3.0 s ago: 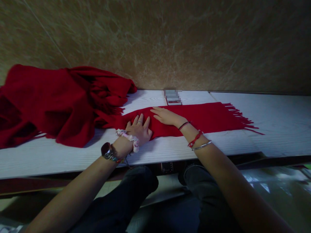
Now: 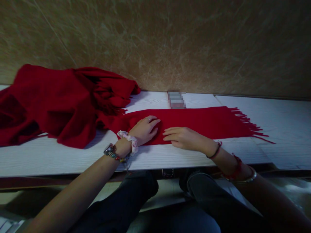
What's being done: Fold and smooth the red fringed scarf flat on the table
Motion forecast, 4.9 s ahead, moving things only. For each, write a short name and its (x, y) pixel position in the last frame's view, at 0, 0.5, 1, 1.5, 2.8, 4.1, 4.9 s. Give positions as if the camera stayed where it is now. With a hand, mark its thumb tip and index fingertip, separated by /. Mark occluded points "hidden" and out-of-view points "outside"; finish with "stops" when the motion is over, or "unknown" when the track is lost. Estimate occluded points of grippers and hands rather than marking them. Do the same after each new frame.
red fringed scarf: (165, 121) (165, 121) (165, 120) (166, 122) (167, 123) (171, 123) (177, 124)
left hand: (158, 129)/(160, 122) (158, 144)/(161, 139) (155, 139)/(161, 135) (160, 139)/(160, 139) (141, 146)/(161, 138) (168, 135)/(166, 123) (172, 125)/(166, 115)
right hand: (171, 142)/(162, 142) (178, 139)/(167, 141) (177, 138)/(167, 138) (182, 138)/(179, 138) (186, 140)/(180, 141) (193, 137)/(186, 126) (224, 121)/(220, 113)

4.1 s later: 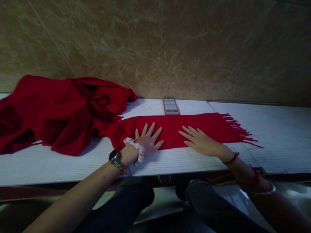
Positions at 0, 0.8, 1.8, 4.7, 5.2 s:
red fringed scarf: (165, 129) (172, 130) (166, 128) (162, 124) (167, 123)
left hand: (162, 141)/(161, 129) (167, 131)/(161, 121) (158, 129)/(160, 119) unknown
right hand: (186, 143)/(180, 133) (217, 127)/(213, 119) (168, 151)/(163, 148) (242, 135)/(234, 132) (242, 135)/(234, 133)

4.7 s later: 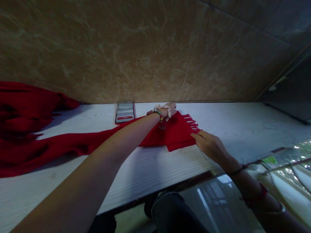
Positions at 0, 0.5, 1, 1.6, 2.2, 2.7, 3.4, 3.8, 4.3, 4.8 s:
red fringed scarf: (104, 138) (112, 137) (115, 147) (107, 149) (106, 150) (109, 149) (115, 148) (115, 148) (113, 149) (116, 148)
right hand: (197, 138)/(191, 136) (197, 138)/(191, 136) (198, 141)/(190, 139) (199, 140)/(190, 138) (198, 149)/(190, 146) (198, 152)/(187, 147) (174, 120)/(171, 115) (176, 115)/(172, 111) (171, 115)/(166, 108) (175, 115)/(171, 108)

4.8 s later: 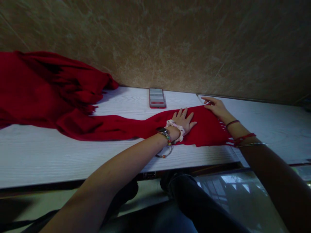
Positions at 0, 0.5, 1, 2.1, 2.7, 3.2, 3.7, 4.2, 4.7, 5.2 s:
red fringed scarf: (147, 127) (146, 129) (146, 129) (143, 128) (142, 123) (154, 124) (139, 120) (141, 117) (141, 122) (142, 124)
left hand: (196, 122)/(192, 113) (198, 126)/(193, 114) (196, 128)/(191, 115) (135, 138)/(142, 118) (115, 113)/(128, 109) (142, 132)/(151, 125) (164, 135)/(171, 133) (166, 125)/(179, 124) (165, 134)/(173, 133) (169, 142)/(173, 143)
right hand: (204, 106)/(200, 98) (205, 109)/(203, 98) (202, 124)/(197, 116) (162, 134)/(160, 122) (166, 132)/(163, 117) (176, 132)/(172, 120) (199, 144)/(192, 127) (206, 148)/(197, 129) (212, 137)/(199, 130) (215, 140)/(205, 134)

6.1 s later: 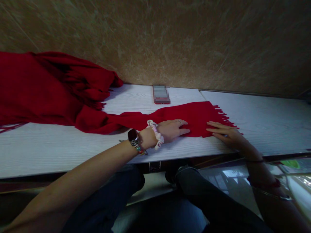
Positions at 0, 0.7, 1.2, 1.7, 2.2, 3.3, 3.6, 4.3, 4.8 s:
red fringed scarf: (146, 120) (148, 112) (149, 114) stops
left hand: (177, 134)/(188, 132) (174, 123)/(187, 121) (172, 130)/(184, 132) (188, 135)/(194, 128) (194, 131)/(197, 123) (188, 118)/(188, 116) (186, 120)/(186, 110) stops
right hand: (213, 133)/(205, 130) (205, 125)/(198, 122) (206, 128)/(199, 126) (206, 128)/(200, 126) (206, 129)/(200, 128) (199, 112)/(196, 104) (193, 110)/(189, 104) (190, 108)/(187, 104) (191, 104)/(189, 101)

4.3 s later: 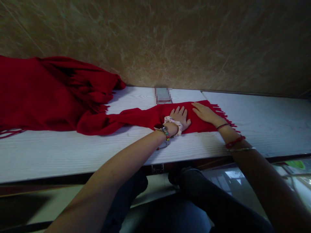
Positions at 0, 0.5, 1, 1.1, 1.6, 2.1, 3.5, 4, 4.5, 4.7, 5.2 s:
red fringed scarf: (153, 116) (153, 117) (153, 116) (153, 116) (154, 116) (154, 116) (158, 108) (156, 117) stops
right hand: (193, 109)/(189, 105) (193, 105)/(191, 102) (194, 110)/(191, 104) (196, 113)/(194, 107) (191, 109)/(190, 102) (208, 106)/(211, 99) (173, 124)/(170, 115) (177, 122)/(174, 115) stops

